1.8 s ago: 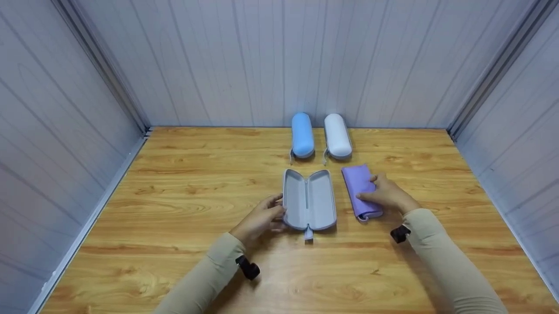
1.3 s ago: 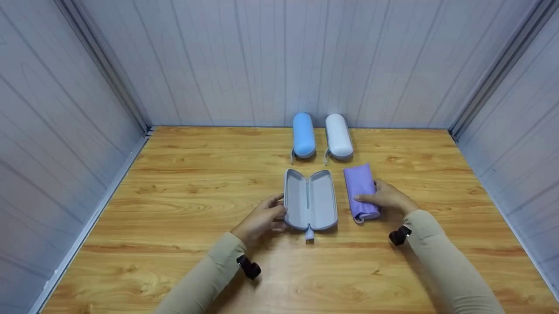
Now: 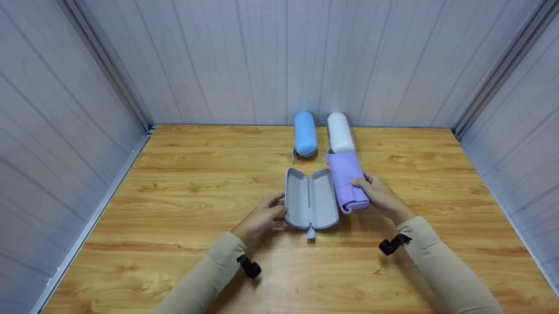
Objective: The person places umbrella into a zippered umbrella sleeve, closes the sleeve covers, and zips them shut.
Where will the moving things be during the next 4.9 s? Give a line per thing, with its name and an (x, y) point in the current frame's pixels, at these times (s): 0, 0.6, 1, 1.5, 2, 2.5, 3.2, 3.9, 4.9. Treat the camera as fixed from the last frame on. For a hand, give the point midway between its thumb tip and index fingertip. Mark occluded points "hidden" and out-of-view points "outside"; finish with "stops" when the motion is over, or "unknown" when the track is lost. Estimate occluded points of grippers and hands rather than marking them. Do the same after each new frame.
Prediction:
purple folded umbrella: (348, 181) (331, 195) (332, 198) (328, 198) (328, 198) (329, 199) (329, 199) (335, 200) hidden
purple zippered umbrella case with grey lining: (312, 199) (309, 199) (311, 199) (313, 198) (315, 198) (315, 198) (319, 197) (326, 196) (328, 197)
left hand: (284, 199) (285, 198) (286, 197) (288, 196) (289, 195) (292, 193) (303, 189) (322, 192) (335, 204)
right hand: (348, 176) (333, 188) (333, 190) (331, 190) (335, 194) (336, 198) (339, 202) (340, 207) (344, 204)

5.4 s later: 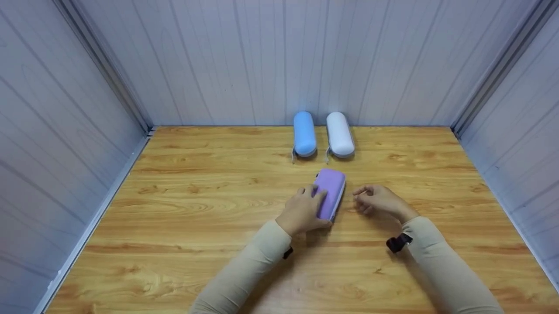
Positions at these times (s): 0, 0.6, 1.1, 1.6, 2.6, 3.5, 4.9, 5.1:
left hand: (325, 205) (310, 206) (302, 203) (307, 201) (312, 197) (310, 203) stops
right hand: (352, 194) (353, 196) (351, 207) (348, 208) (345, 206) (347, 201) (339, 188) (339, 190)

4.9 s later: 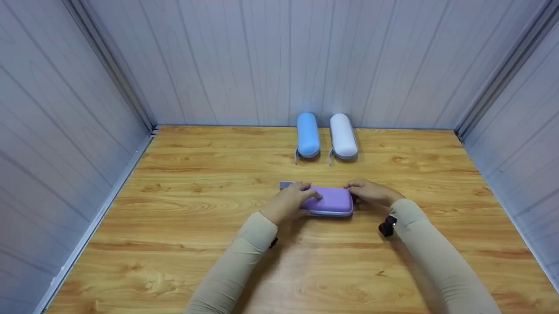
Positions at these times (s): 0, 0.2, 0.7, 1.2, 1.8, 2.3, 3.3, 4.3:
right hand: (342, 190) (342, 191) (342, 190) (344, 191) (351, 195) (354, 202) (353, 218) (338, 220)

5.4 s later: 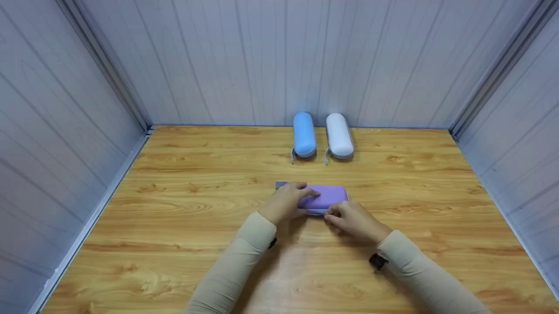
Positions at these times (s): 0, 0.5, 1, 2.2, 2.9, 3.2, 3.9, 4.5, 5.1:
right hand: (322, 219) (326, 210) (327, 203) (326, 190) (327, 194) (329, 200) (332, 215) stops

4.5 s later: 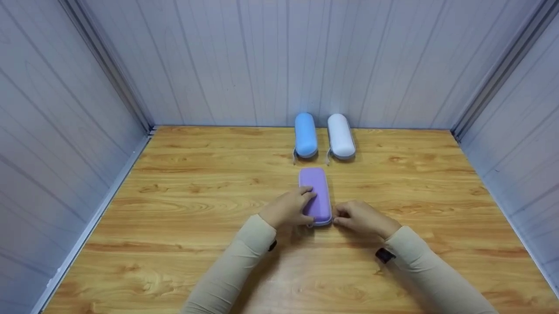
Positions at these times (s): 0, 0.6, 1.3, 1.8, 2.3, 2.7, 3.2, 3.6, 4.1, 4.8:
left hand: (312, 203) (311, 208) (314, 211) (315, 210) (312, 211) (311, 208) (312, 209) (315, 212) (325, 218) (319, 202)
right hand: (333, 220) (332, 219) (332, 219) (332, 218) (328, 218) (327, 218) (330, 218) (333, 214) (334, 198) (332, 194)

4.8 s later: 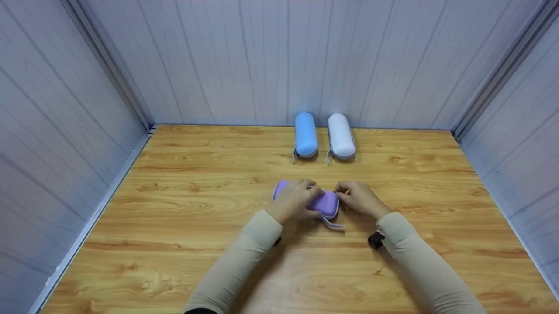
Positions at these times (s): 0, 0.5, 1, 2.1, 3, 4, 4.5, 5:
left hand: (319, 202) (311, 197) (310, 198) (311, 197) (310, 198) (324, 201) (331, 202) (332, 202)
right hand: (332, 193) (332, 194) (336, 197) (338, 218) (327, 221) (336, 219) (342, 213) (345, 211)

